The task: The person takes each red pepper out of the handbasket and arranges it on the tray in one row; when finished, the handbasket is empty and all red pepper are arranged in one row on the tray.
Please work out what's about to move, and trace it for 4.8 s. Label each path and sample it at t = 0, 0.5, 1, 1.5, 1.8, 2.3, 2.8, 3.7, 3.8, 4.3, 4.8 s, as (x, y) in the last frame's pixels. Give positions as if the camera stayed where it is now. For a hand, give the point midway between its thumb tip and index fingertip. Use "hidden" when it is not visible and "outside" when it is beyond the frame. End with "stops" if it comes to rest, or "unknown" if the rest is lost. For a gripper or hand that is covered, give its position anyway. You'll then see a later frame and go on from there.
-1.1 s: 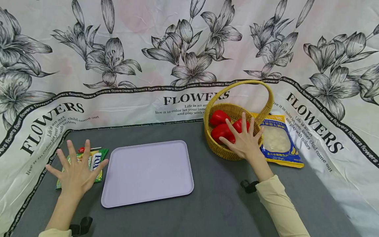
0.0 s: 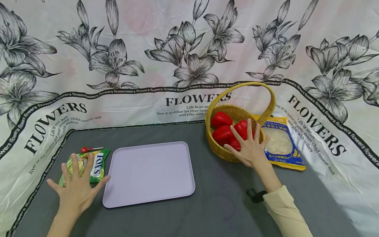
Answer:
red bell pepper: (236, 144) (236, 144) (236, 144) (236, 144) (240, 145) (234, 143) (229, 141) (227, 139) (225, 139) stops
left hand: (105, 164) (118, 183) (116, 202) stops
right hand: (231, 135) (234, 142) (240, 140) (252, 133) (255, 131) (245, 136) (235, 141) (232, 137) stops

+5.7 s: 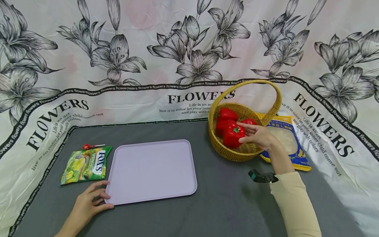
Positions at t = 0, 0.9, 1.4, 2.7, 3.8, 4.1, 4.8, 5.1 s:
red bell pepper: (233, 136) (214, 137) (198, 139) (160, 140) (133, 146) (128, 146) (119, 145) (117, 146)
right hand: (239, 132) (220, 132) (204, 134) (166, 136) (138, 142) (133, 142) (124, 141) (123, 140)

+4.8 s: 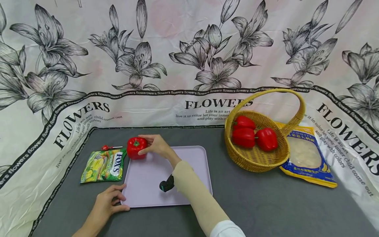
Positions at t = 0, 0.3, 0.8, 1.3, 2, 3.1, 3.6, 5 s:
red bell pepper: (266, 140) (266, 140) (266, 140) (266, 140) (266, 140) (266, 140) (268, 139) (265, 154)
right hand: (142, 144) (141, 143) (140, 145) (149, 141) (186, 145) (271, 135) (273, 126) (266, 144)

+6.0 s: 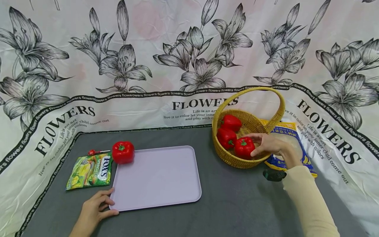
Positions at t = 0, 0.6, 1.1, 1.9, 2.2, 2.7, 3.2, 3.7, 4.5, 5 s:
red bell pepper: (245, 148) (243, 147) (243, 147) (245, 146) (243, 146) (243, 146) (242, 141) (228, 139) (192, 144) (175, 146)
right hand: (248, 144) (246, 143) (247, 142) (249, 141) (249, 141) (249, 140) (248, 135) (233, 133) (198, 137) (181, 140)

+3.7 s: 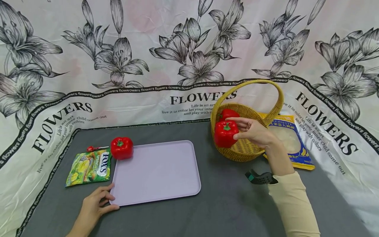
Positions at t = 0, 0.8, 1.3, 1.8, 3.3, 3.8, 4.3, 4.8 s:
red bell pepper: (226, 134) (190, 139) (174, 141) (163, 145) (142, 144) stops
right hand: (231, 127) (196, 132) (179, 136) (169, 139) (147, 139) (146, 139) (146, 138) (155, 136)

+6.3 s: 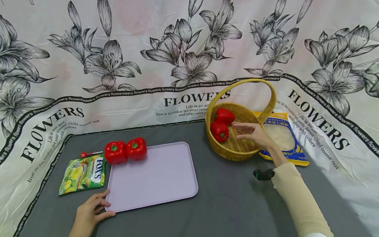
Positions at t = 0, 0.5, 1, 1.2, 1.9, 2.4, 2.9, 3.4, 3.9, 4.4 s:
right hand: (236, 131) (231, 133) (227, 132) (226, 132) (225, 127) (224, 126) (225, 125) (231, 125) (233, 124) (226, 124)

